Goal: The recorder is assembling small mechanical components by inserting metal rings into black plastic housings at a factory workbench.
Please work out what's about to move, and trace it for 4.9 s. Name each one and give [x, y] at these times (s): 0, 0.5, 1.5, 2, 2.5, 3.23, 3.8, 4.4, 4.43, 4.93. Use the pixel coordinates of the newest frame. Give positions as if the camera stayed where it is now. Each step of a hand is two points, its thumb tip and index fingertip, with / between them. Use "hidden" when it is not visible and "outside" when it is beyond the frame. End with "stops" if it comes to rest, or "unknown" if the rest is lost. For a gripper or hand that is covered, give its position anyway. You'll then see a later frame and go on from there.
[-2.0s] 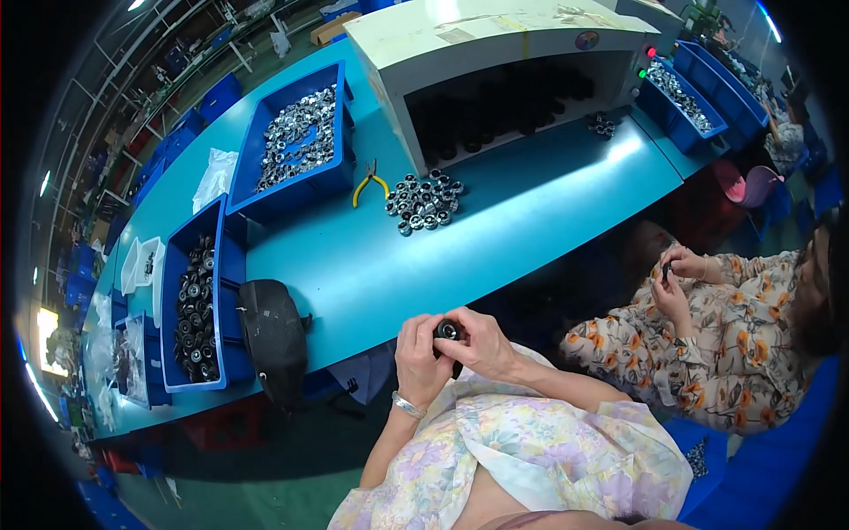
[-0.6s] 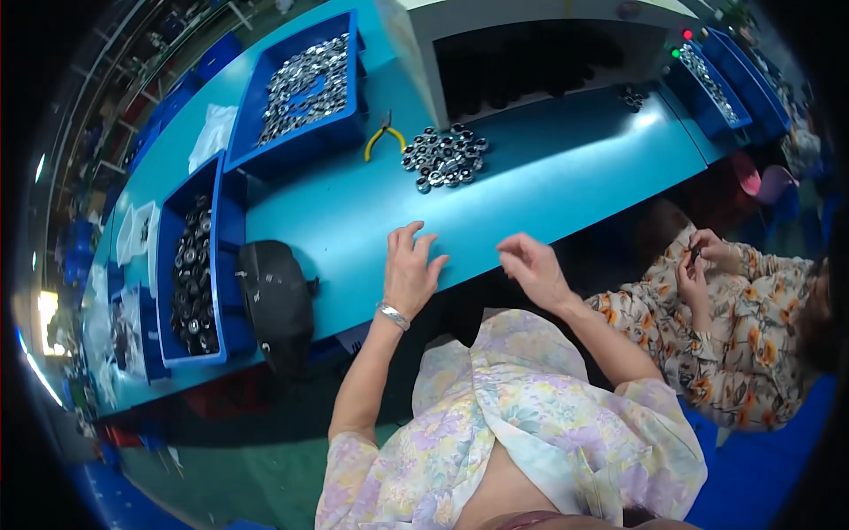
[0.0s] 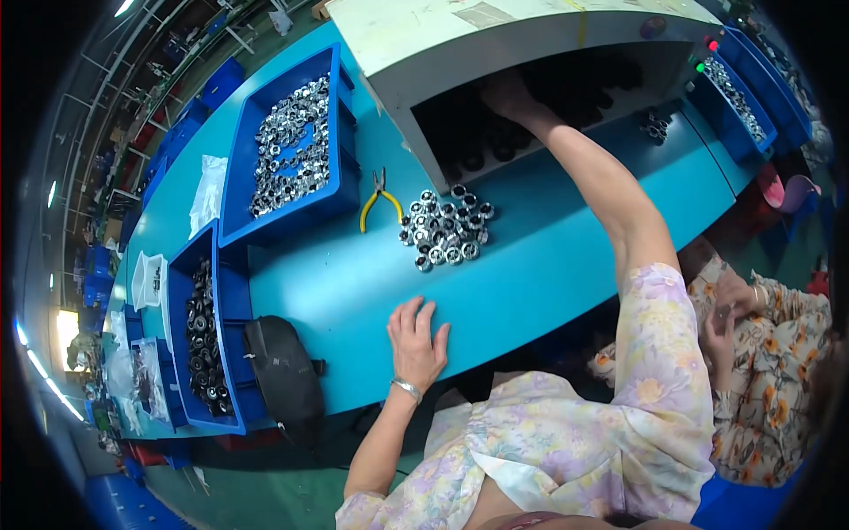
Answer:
black ring housing: hidden hidden [507, 100] [474, 331] [468, 360] [439, 353] [439, 348] [442, 350] [444, 352] [455, 365]
chrome metal ring: [482, 237] [482, 237] [482, 237] [482, 237] [482, 237] [482, 237] [484, 235] [496, 242] [498, 246] [481, 362]
left hand: [445, 329]/[432, 307] [443, 336]/[430, 311] [439, 325]/[430, 311] [466, 346]/[470, 326] [483, 376]/[465, 375] [448, 363]/[443, 359] [449, 358]/[442, 355] [448, 361]/[444, 356] [447, 362]/[444, 357] [455, 379]/[454, 366]
right hand: [477, 82]/[471, 70] [455, 53]/[457, 35] [487, 90]/[486, 83] [482, 328]/[488, 317] [474, 356]/[467, 350] [493, 240]/[483, 226] [491, 240]/[484, 219] [493, 247]/[496, 236] [495, 250]/[499, 238] [506, 346]/[481, 333]

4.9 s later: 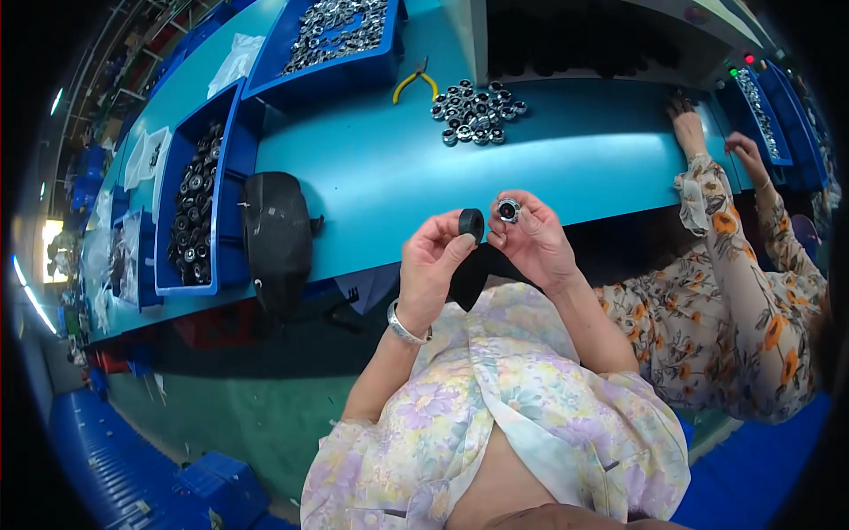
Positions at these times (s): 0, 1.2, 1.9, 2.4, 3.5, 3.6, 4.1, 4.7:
black ring housing: [471, 225] [471, 249] [479, 254] [473, 252] [482, 243] [480, 243] [477, 249] [462, 258]
chrome metal ring: [508, 209] [477, 254] [487, 257] [473, 257] hidden hidden hidden [461, 268]
left hand: [470, 238]/[468, 229] [471, 259]/[467, 247] [475, 259]/[471, 244] [466, 258]/[463, 247] [478, 256]/[469, 243] [476, 254]/[467, 242] [474, 258]/[467, 243] [460, 264]/[456, 252]
right hand: [528, 211]/[504, 197] [477, 262]/[479, 236] [478, 263]/[483, 248] [481, 258]/[478, 244] [488, 243]/[485, 234] [487, 243]/[484, 233] [487, 252]/[482, 241] [474, 261]/[468, 250]

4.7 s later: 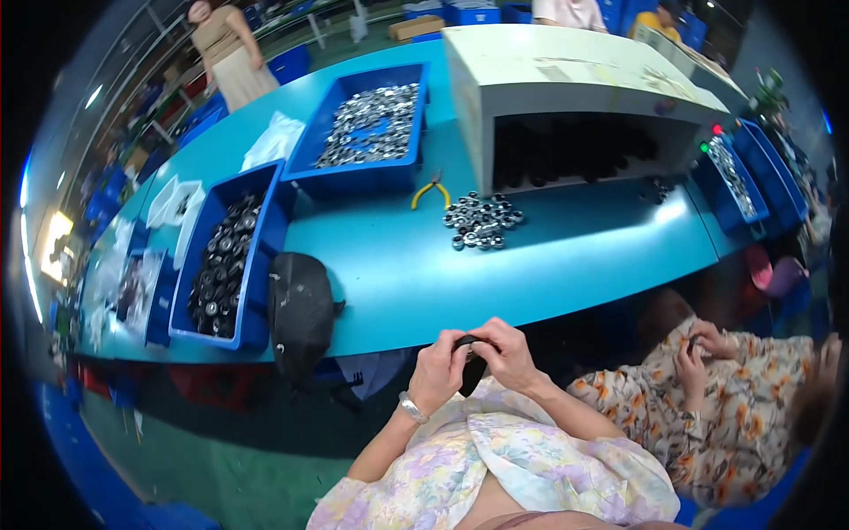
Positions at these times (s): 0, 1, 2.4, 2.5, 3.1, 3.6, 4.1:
black ring housing: [468, 343] [466, 346] [467, 346] [474, 333] [485, 332] [477, 340] [480, 341]
chrome metal ring: [468, 350] [465, 354] hidden hidden [486, 332] hidden hidden
left hand: [467, 348]/[464, 339] [460, 349]/[457, 341] [463, 344]/[461, 345] [467, 341]/[464, 337] [497, 349]/[486, 316] [477, 355]/[479, 326] [474, 353]/[483, 330]
right hand: [478, 346]/[474, 337] [478, 350]/[473, 343] [465, 359]/[465, 327] [472, 345]/[472, 317] [509, 321]/[473, 330] [471, 341]/[467, 339] [470, 339]/[465, 335]

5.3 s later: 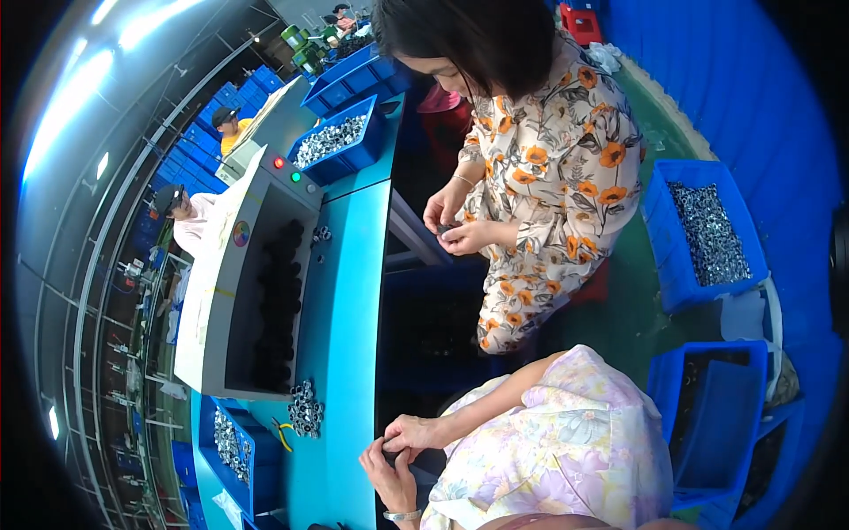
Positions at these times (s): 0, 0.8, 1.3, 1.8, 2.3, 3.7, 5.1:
black ring housing: [390, 449] [367, 455] [370, 461] [364, 463] [366, 465] [371, 466] [361, 469]
left hand: [405, 453]/[384, 442] [386, 452]/[357, 449] [384, 459]/[357, 458] [352, 473]/[369, 454] [361, 471]/[370, 466] [365, 469]/[377, 471] [369, 474]/[351, 470]
right hand: [384, 449]/[388, 453] [360, 436]/[362, 450] [363, 447]/[372, 456] [368, 459]/[364, 458] [359, 455]/[372, 459] [362, 460]/[376, 459] [362, 461]/[369, 467]

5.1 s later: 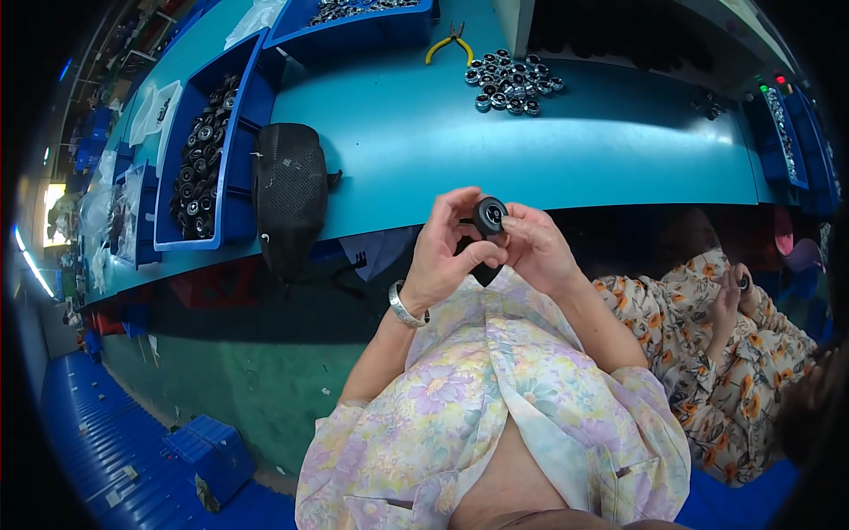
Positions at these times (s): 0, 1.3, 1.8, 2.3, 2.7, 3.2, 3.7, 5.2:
black ring housing: [491, 216] [338, 183] hidden hidden hidden hidden hidden hidden
chrome metal ring: [494, 216] [338, 183] hidden hidden hidden hidden hidden hidden
black ring housing: hidden hidden hidden hidden hidden hidden [572, 69] [471, 198]
left hand: [492, 239]/[481, 199] [356, 193]/[328, 171] [420, 166]/[413, 144] [472, 186]/[469, 166] [470, 192]/[470, 174] [471, 188]/[472, 170] [474, 179]/[472, 164] [482, 216]/[466, 215]
right hand: [507, 218]/[493, 224] [527, 232]/[487, 250] [510, 248]/[488, 246] [593, 30]/[588, 24] outside outside [581, 64]/[575, 64] [532, 150]/[533, 131]

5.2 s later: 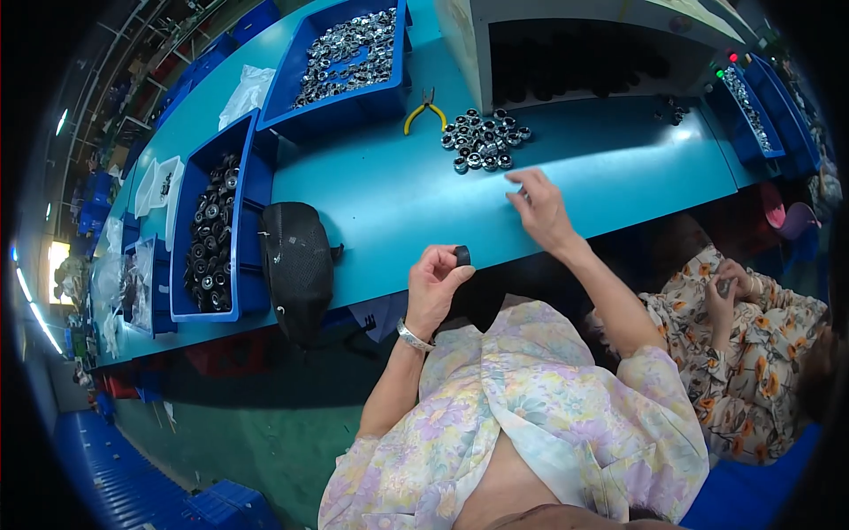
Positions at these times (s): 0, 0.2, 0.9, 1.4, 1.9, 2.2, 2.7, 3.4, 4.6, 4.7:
black ring housing: [462, 256] [460, 254] [463, 248] [475, 257] [474, 262] [478, 272] [474, 259] [471, 273] [475, 265] [475, 265]
chrome metal ring: [504, 162] [509, 163] [472, 249] [480, 259] [480, 268] [481, 278] [475, 264] [472, 280] [473, 266] [473, 266]
left hand: [473, 270]/[459, 272] [469, 267]/[457, 264] [453, 251]/[460, 230] [477, 265]/[476, 244] [477, 278]/[470, 249] [474, 286]/[469, 256] [466, 266]/[465, 250] [466, 277]/[465, 268] [467, 264]/[461, 255] [465, 265]/[459, 256]
right hand: [511, 201]/[509, 183] [508, 177]/[508, 155] [480, 258]/[480, 237] [482, 272]/[484, 253] [483, 278]/[482, 253] [483, 282]/[483, 262] [477, 264]/[480, 254] [473, 279]/[473, 271] [480, 279]/[486, 248] [481, 280]/[485, 249]

